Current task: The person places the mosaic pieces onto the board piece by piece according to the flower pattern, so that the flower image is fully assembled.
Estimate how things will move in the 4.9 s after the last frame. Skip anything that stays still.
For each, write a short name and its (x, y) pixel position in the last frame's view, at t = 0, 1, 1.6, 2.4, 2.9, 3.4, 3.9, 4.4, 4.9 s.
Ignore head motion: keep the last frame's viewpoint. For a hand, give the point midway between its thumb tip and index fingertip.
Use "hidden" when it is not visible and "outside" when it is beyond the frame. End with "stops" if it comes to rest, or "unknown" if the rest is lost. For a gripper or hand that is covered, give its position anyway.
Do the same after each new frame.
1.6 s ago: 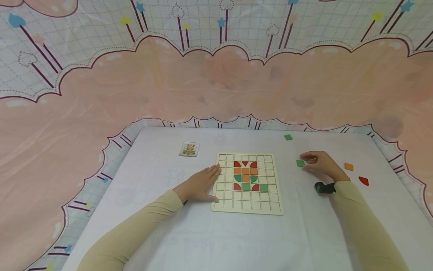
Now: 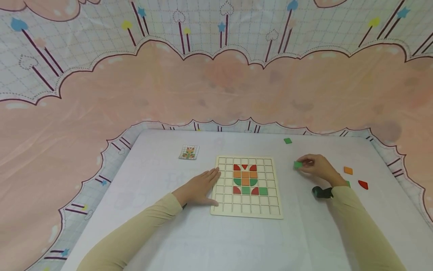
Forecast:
green square tile: (298, 165) (245, 179) (230, 188) stops
right hand: (294, 166) (240, 180) (225, 189) (225, 190) (224, 191) (230, 185) (256, 170) (285, 142) (285, 136)

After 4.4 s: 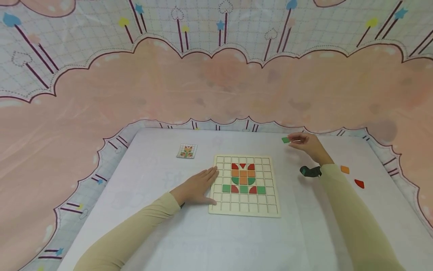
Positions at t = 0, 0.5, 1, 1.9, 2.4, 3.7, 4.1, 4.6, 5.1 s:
green square tile: (286, 140) (286, 140) (286, 140) (286, 147) (283, 156) (270, 171) (252, 188) (245, 196) (245, 197)
right hand: (283, 142) (283, 135) (279, 140) (281, 148) (279, 157) (266, 172) (248, 190) (241, 198) (241, 199)

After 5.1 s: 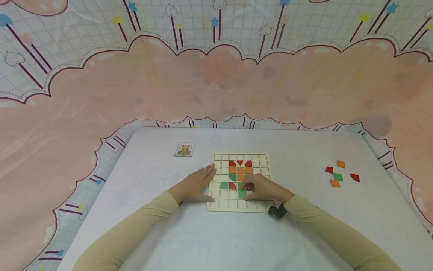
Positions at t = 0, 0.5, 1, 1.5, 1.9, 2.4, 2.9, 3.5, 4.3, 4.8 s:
orange square tile: (335, 184) (335, 184) (335, 184) (335, 184) (335, 184) (335, 184) (335, 184) (322, 184) (313, 181) (309, 181)
right hand: (238, 196) (238, 196) (250, 187) (284, 169) (311, 165) (333, 173) (331, 181) (316, 183) (309, 182) (305, 182)

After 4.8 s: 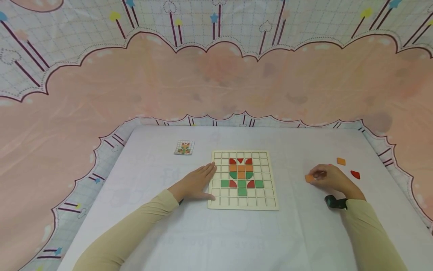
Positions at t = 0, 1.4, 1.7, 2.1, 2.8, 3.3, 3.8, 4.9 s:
orange square tile: (309, 178) (251, 191) stops
right hand: (305, 180) (246, 193) (247, 193) (248, 193) (267, 180) (318, 159) (342, 156) (334, 162)

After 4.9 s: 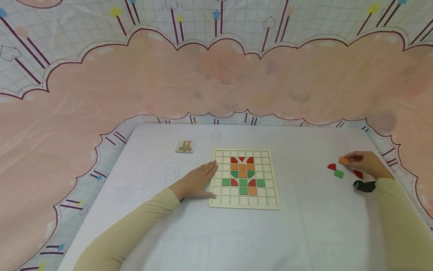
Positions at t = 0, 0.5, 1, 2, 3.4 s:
orange square tile: (344, 160) (322, 149) (280, 163) (237, 189) (234, 190)
right hand: (337, 162) (318, 153) (276, 164) (231, 191) (240, 184)

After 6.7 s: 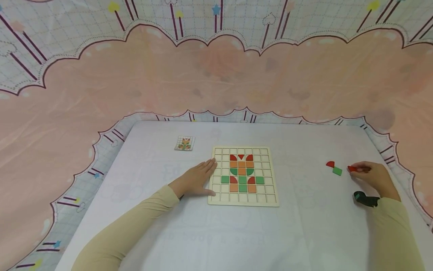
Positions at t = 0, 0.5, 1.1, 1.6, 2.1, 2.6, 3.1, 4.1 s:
red quarter-circle tile: (353, 169) (317, 159) (281, 173) (264, 188) (261, 190) stops
right hand: (344, 170) (312, 161) (274, 174) (258, 189) (257, 190) (256, 190) (256, 190) (326, 159)

